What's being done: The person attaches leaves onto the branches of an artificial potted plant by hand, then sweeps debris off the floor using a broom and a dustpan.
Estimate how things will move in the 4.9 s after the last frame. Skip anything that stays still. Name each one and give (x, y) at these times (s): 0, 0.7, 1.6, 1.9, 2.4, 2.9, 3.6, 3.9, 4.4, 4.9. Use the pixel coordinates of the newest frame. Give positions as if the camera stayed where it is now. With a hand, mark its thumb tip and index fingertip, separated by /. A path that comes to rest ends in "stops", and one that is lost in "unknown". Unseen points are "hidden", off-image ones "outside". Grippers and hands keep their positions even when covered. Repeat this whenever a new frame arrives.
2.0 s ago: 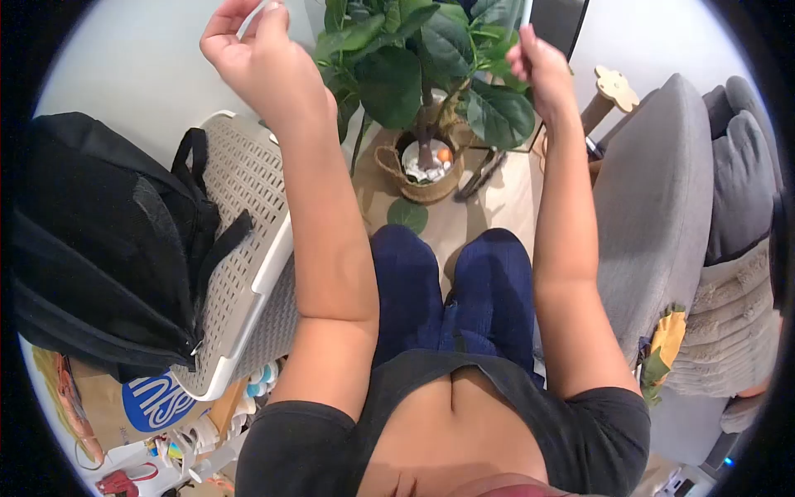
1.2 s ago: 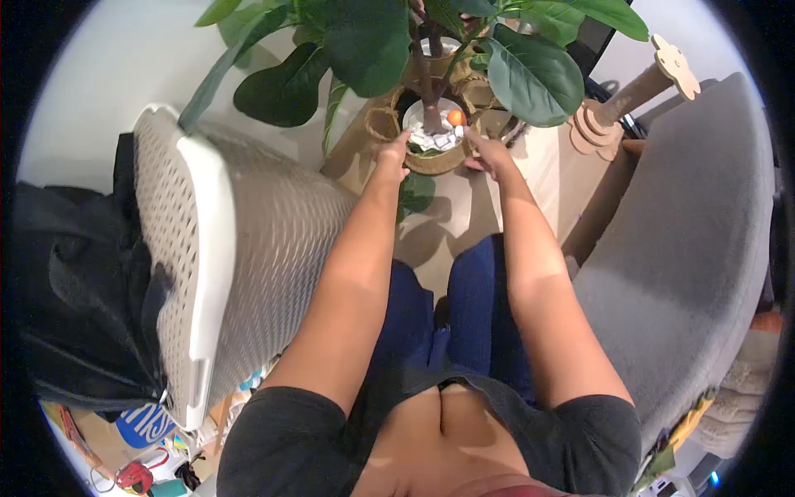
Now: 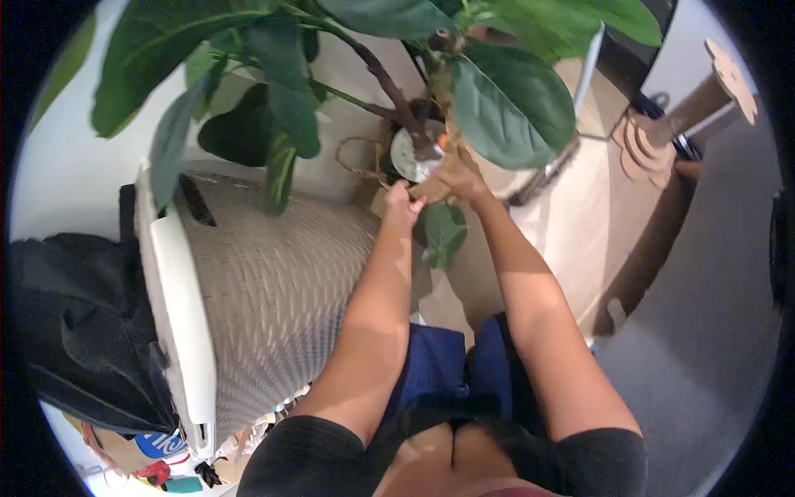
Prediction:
loose green artificial leaf: (442, 232) (442, 232) (399, 185) (370, 120) hidden hidden hidden hidden hidden hidden
white-handled broom: (580, 99) (580, 99) (580, 99) (580, 99) (580, 99) (580, 99) (650, 57) hidden hidden hidden
left hand: (404, 178)/(409, 180) (362, 174)/(359, 176) (364, 172)/(355, 158) (357, 128)/(350, 110) (373, 116)/(369, 102) (398, 140)/(383, 118) (506, 211)/(486, 178) (560, 239)/(564, 226) outside/(542, 463) outside/(490, 481)
right hand: (431, 166)/(449, 150) (472, 195)/(475, 199) (452, 176)/(441, 169) (489, 151)/(483, 145) (505, 151)/(499, 147) (509, 170)/(505, 171) (593, 124)/(598, 112) (665, 197)/(663, 186) (695, 441)/(687, 421) (688, 379)/(680, 359)

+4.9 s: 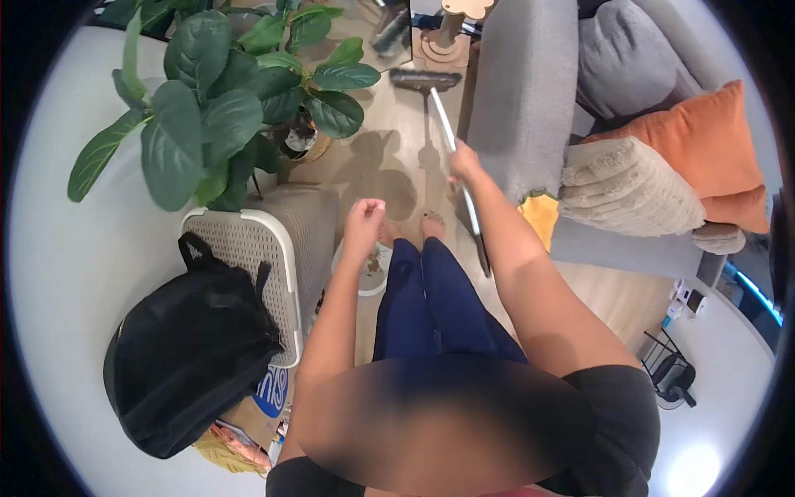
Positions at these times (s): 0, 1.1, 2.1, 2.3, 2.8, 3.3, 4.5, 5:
white-handled broom: (450, 139) (451, 214) (444, 194) (418, 141) (405, 169) (408, 187) (378, 217) (363, 202)
left hand: (381, 205)/(381, 205) (388, 208)/(388, 205) (354, 262)/(353, 263) (359, 277)/(358, 276) (365, 315)/(364, 312) (300, 306)/(308, 297) (281, 304)/(307, 291) (297, 253)/(265, 232)
right hand: (452, 153)/(451, 149) (453, 233)/(456, 219) (452, 214)/(450, 203) (421, 154)/(421, 150) (408, 182)/(407, 174) (425, 209)/(421, 198) (389, 229)/(391, 222) (372, 205)/(377, 208)

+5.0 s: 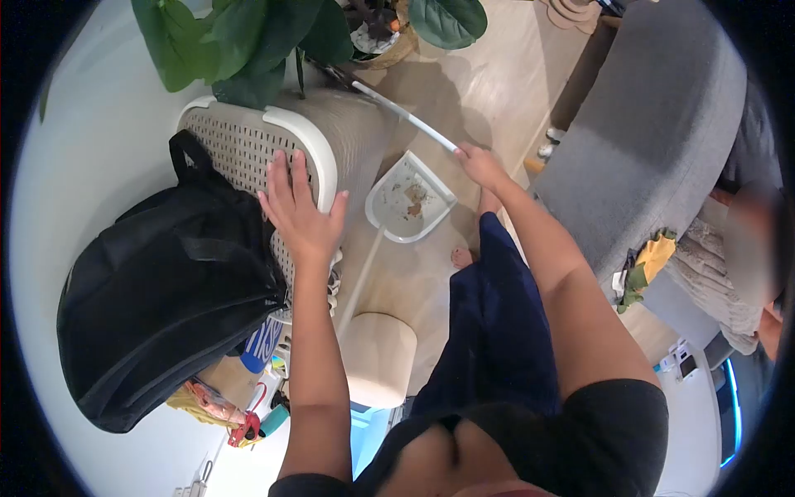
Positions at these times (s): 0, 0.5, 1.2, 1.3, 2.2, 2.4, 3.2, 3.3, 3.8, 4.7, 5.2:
white-handled broom: (441, 139) (415, 137) (469, 175) (479, 190) (485, 279) (494, 298) (509, 298) (513, 281) (482, 247) (490, 308) (506, 326)
white long-handled dustpan: (386, 229) (386, 229) (386, 229) (386, 229) (386, 229) (386, 229) (390, 279) (394, 284) (391, 274) (400, 279) (396, 283)
left hand: (342, 194)/(297, 151) (336, 197)/(301, 154) (339, 198)/(300, 158) (339, 198)/(300, 158) (347, 338)/(324, 323) (356, 334)/(338, 320) (358, 369)/(358, 366) (358, 369)/(357, 365) (357, 356)/(354, 356) (379, 370)/(377, 367) (378, 374)/(377, 370)
right hand: (456, 148)/(459, 153) (435, 151)/(432, 165) (490, 199)/(497, 199) (500, 217)/(506, 216) (496, 310)/(498, 292) (499, 330)/(505, 307) (544, 328)/(529, 312) (539, 310)/(532, 289) (485, 265)/(489, 249) (493, 326)/(496, 318) (503, 339)/(506, 332)

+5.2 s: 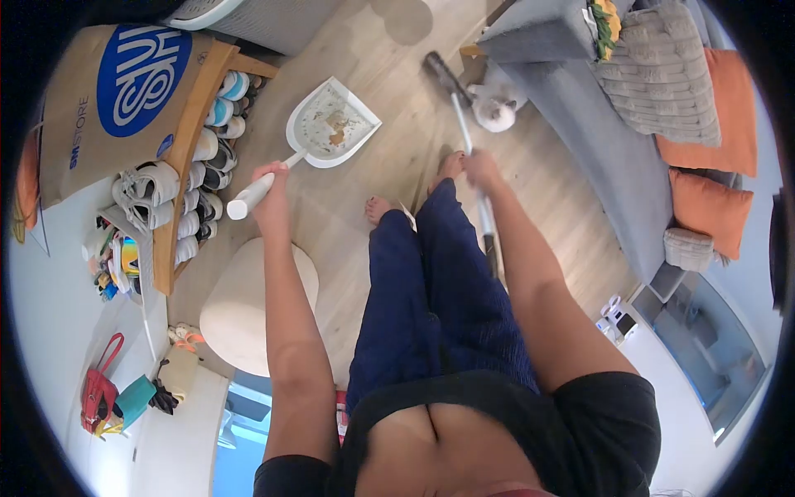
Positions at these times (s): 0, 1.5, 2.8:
white-handled broom: (468, 143) (492, 1) (531, 17)
white long-handled dustpan: (306, 152) (335, 67) (333, 76)
left hand: (282, 164)/(279, 167) outside/(330, 1) (324, 19)/(318, 27)
right hand: (466, 162)/(468, 160) (512, 28)/(509, 20) (573, 73)/(565, 48)

